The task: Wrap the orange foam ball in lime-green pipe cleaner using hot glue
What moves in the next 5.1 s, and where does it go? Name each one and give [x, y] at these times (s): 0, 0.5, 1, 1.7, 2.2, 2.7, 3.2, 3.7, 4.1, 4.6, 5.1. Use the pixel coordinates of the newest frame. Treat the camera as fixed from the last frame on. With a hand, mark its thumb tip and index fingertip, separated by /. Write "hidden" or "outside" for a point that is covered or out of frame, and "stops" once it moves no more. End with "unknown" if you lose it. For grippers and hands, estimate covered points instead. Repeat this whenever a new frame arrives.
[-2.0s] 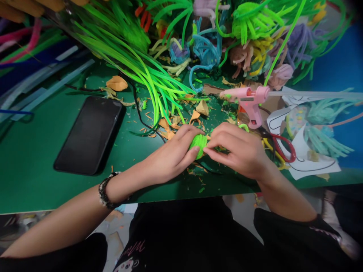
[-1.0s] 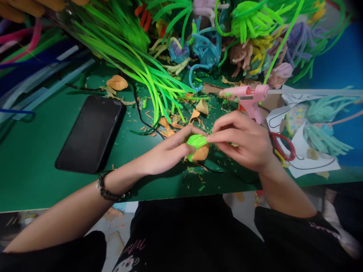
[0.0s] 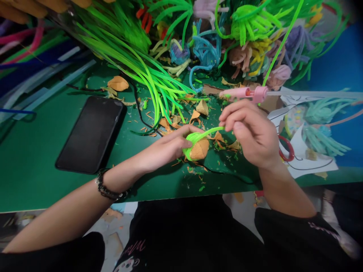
orange ball wrapped in lime-green pipe cleaner: [196, 147] [195, 144] [195, 144] [197, 147] [197, 148] [196, 146] [193, 138] stops
left hand: [193, 144]/[204, 137] [192, 139]/[201, 133] [191, 141]/[201, 131] [190, 145]/[204, 134] [190, 146]/[204, 136] [191, 145]/[203, 133] [187, 137]/[197, 123] [187, 133]/[198, 121] stops
right hand: [233, 122]/[227, 134] [245, 129]/[235, 141] [221, 136]/[223, 139] [218, 130]/[209, 132] [208, 138]/[205, 137] [223, 140]/[224, 141] [281, 181]/[282, 182] [307, 213]/[299, 211] [301, 181]/[286, 181] [283, 192]/[278, 191] unknown

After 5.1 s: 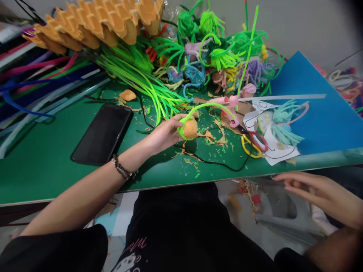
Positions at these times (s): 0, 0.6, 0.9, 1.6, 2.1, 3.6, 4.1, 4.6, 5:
orange ball wrapped in lime-green pipe cleaner: [188, 129] [189, 130] [189, 130] [194, 136] [195, 133] [192, 137] [198, 138] [201, 133] [196, 128]
left hand: [185, 126]/[192, 118] [185, 127]/[193, 120] [185, 127]/[193, 120] [192, 137]/[199, 127] [197, 140]/[201, 125] [121, 130]/[123, 118] [195, 129]/[201, 127] [204, 135]/[209, 127] [196, 135]/[205, 121]

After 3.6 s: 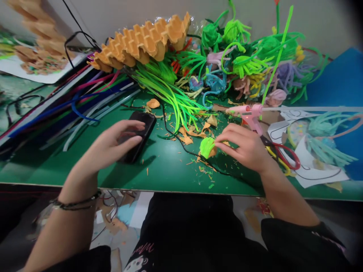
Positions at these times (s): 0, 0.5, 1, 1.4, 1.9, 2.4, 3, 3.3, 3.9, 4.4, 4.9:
orange ball wrapped in lime-green pipe cleaner: [208, 147] [214, 149] [218, 145] [212, 139] [211, 141] [213, 141] [213, 144] [213, 143] [213, 150] [231, 140] [221, 143]
left hand: [144, 136]/[147, 125] [212, 140]/[218, 137] [220, 146]/[226, 137] [212, 145]/[222, 132] [210, 148]/[219, 136] [211, 151]/[219, 135] [211, 153]/[220, 139] [210, 153]/[219, 138] [210, 157]/[221, 142] [210, 135]/[209, 135] [215, 138]/[217, 140]
right hand: [216, 143]/[215, 144] [225, 140]/[223, 142] [226, 138]/[226, 139] [229, 141]/[223, 142] [229, 138]/[221, 142] [223, 140]/[225, 140] [222, 140]/[224, 144] [233, 135]/[231, 137] [236, 131]/[236, 138] [241, 126]/[241, 135] [235, 126]/[237, 136]

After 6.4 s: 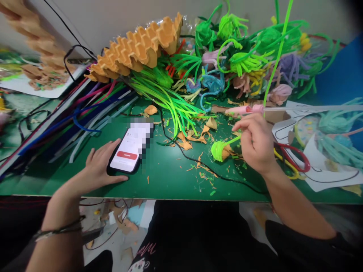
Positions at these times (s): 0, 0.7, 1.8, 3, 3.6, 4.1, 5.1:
orange ball wrapped in lime-green pipe cleaner: [220, 151] [221, 153] [219, 153] [220, 150] [216, 157] [208, 150] [193, 141]
left hand: [125, 167]/[118, 140] [204, 187]/[209, 139] [219, 168]/[217, 147] [218, 161]/[215, 145] [212, 164]/[213, 148] [206, 153]/[208, 140] [185, 137]/[195, 129]
right hand: [245, 131]/[233, 132] [242, 132]/[233, 139] [239, 131]/[232, 134] [246, 127]/[237, 127] [238, 129]/[232, 131] [229, 141]/[225, 140] [218, 151]/[216, 128]

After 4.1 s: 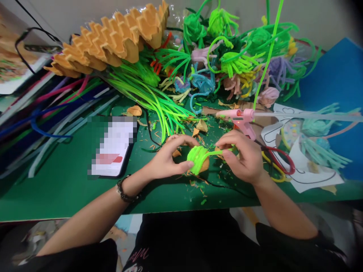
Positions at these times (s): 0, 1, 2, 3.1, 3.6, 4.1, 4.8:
orange ball wrapped in lime-green pipe cleaner: [198, 159] [181, 150] [196, 159] [199, 166] [201, 161] [199, 162] [199, 166]
left hand: [195, 162]/[198, 147] [171, 148]/[183, 136] [194, 166]/[199, 149] [193, 173]/[203, 161] [195, 167]/[199, 153] [200, 154]/[205, 158] [202, 163]/[207, 160]
right hand: [220, 150]/[216, 149] [209, 158]/[206, 133] [211, 156]/[214, 156] [209, 159]/[213, 158] [217, 150]/[217, 152] [210, 155]/[209, 158] [208, 158]/[207, 160]

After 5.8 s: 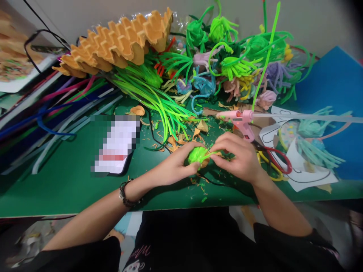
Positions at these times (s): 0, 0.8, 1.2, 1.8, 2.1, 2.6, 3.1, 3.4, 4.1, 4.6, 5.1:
orange ball wrapped in lime-green pipe cleaner: [199, 157] [199, 157] [200, 156] [201, 159] [204, 159] [202, 165] [200, 159] [199, 158] [200, 159] [202, 162] [203, 162]
left hand: [200, 163]/[206, 151] [200, 165]/[207, 150] [198, 165]/[208, 148] [200, 168]/[210, 153] [203, 170]/[212, 150] [202, 156]/[212, 155] [203, 159]/[208, 147] [203, 164]/[207, 148] [202, 167]/[210, 149] [204, 172]/[214, 152] [203, 173]/[215, 152]

